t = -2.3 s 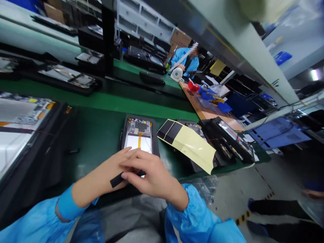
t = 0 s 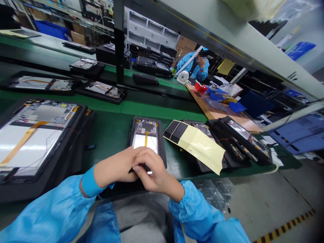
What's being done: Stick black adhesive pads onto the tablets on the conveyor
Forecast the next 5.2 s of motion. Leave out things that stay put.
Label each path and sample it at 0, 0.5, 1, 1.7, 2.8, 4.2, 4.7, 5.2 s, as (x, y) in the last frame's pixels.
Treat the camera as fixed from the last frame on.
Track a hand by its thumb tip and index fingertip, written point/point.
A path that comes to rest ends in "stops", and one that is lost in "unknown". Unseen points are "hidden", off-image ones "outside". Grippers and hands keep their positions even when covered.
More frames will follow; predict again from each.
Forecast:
black adhesive strip: (144, 167) (185, 146) (157, 163) (156, 157) (152, 162) stops
black adhesive strip: hidden (132, 163) (134, 149) (136, 155) (147, 146) hidden (134, 161) (121, 168)
left hand: (139, 170)/(151, 163) (147, 157)/(148, 162) (150, 157)/(148, 159) (154, 154)/(163, 147) (157, 159)/(155, 155) unknown
right hand: (135, 166)/(133, 171) (187, 151)/(189, 145) (156, 166)/(164, 152) (159, 169)/(165, 151) (160, 175)/(149, 168) (164, 174)/(158, 165) (154, 174)/(153, 161) (156, 173)/(154, 160)

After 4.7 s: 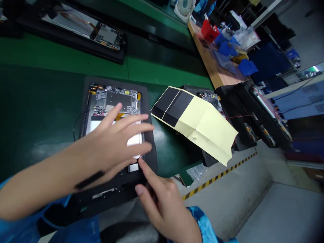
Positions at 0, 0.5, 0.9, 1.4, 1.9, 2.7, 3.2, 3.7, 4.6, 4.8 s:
black adhesive strip: (90, 180) (54, 206) (76, 185) (94, 141) (107, 122) (111, 110) (110, 136) (111, 140) (117, 150) (119, 152)
left hand: (131, 157)/(142, 155) (114, 168)/(132, 164) (127, 159)/(138, 159) (128, 142)/(140, 155) (146, 123)/(140, 126) (142, 113)/(135, 116) (144, 130)/(148, 132) (137, 140)/(145, 137) (139, 138)/(140, 139) (140, 138)/(141, 138)
right hand: (136, 188)/(136, 159) (139, 188)/(137, 158) (153, 172)/(144, 153) (147, 149)/(142, 142) (144, 138)/(140, 126) (145, 135)/(137, 136) (145, 133)/(136, 135) (120, 140)/(112, 140) (127, 147)/(126, 154) (129, 150)/(130, 158)

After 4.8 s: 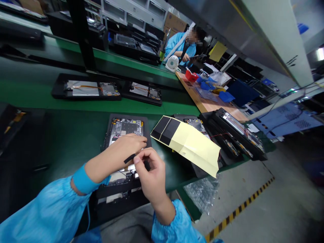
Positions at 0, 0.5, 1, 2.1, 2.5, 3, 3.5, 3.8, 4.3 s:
black adhesive strip: (130, 159) (155, 162) (146, 156) (144, 157) hidden hidden hidden hidden hidden
left hand: (142, 154)/(143, 154) (140, 145)/(141, 150) (143, 141)/(140, 146) (144, 138)/(141, 142) stops
right hand: (136, 158)/(136, 163) (156, 162)/(158, 167) (149, 155)/(151, 157) (151, 155)/(153, 159) (145, 147)/(149, 148) (144, 148)/(147, 148) (144, 147)/(146, 149) (143, 144)/(145, 145) (140, 159)/(140, 151)

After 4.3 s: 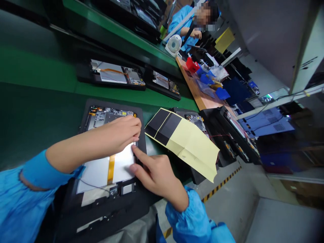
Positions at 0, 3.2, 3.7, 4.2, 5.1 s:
yellow backing sheet with black pads: (184, 140) (184, 140) (184, 140) (184, 140) (207, 168)
open tablet on black foam tray: (108, 154) (11, 184) hidden hidden hidden
open tablet with loose wires on foam tray: hidden (176, 72) (140, 152) (106, 161) (106, 161)
left hand: (138, 136)/(132, 141) outside outside/(85, 213) outside/(153, 215) (197, 151)/(182, 147)
right hand: (132, 171)/(130, 153) (208, 49)/(212, 57) (140, 117)/(145, 105) (172, 128)/(171, 112) (192, 152)/(191, 141)

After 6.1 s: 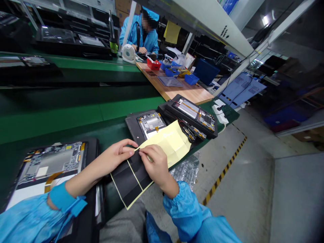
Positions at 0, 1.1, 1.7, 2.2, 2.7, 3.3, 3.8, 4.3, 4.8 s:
yellow backing sheet with black pads: (152, 160) (150, 163) (149, 164) (148, 162) (145, 167) stops
black adhesive strip: hidden (141, 156) (139, 159) (139, 163) (73, 229) outside (55, 233) (43, 234) outside
black adhesive strip: hidden hidden hidden hidden hidden (58, 241) (56, 231) outside outside
left hand: (140, 153)/(136, 148) (137, 157)/(140, 148) (134, 151)/(137, 155) (133, 150)/(139, 150) unknown
right hand: (141, 152)/(137, 151) (145, 154)/(142, 157) (139, 157)/(139, 159) (138, 173)/(144, 168) outside/(89, 213) (38, 242)/(90, 212) outside/(85, 204) outside/(77, 210) unknown

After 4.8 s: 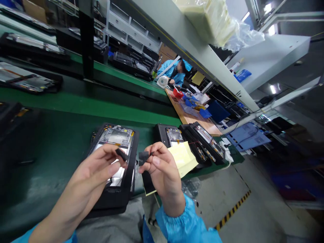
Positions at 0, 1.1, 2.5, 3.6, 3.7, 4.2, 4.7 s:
black adhesive strip: (144, 156) (133, 178) (144, 167) (114, 180) stops
black adhesive strip: (122, 155) (83, 141) (71, 182) (115, 144) (115, 143) (115, 142) (117, 141)
black adhesive strip: hidden (101, 153) (98, 169) (119, 160) (119, 160) (119, 158) (121, 156)
left hand: (125, 158)/(121, 155) (90, 174)/(81, 143) (95, 194)/(100, 171) (108, 173)/(112, 147) (109, 173)/(112, 146) (108, 174)/(112, 144) (111, 173)/(116, 143)
right hand: (149, 160)/(151, 154) (131, 188)/(146, 166) (147, 166)/(160, 150) (116, 186)/(107, 166) (115, 186)/(106, 166) (115, 184)/(107, 165) (117, 184)/(106, 165)

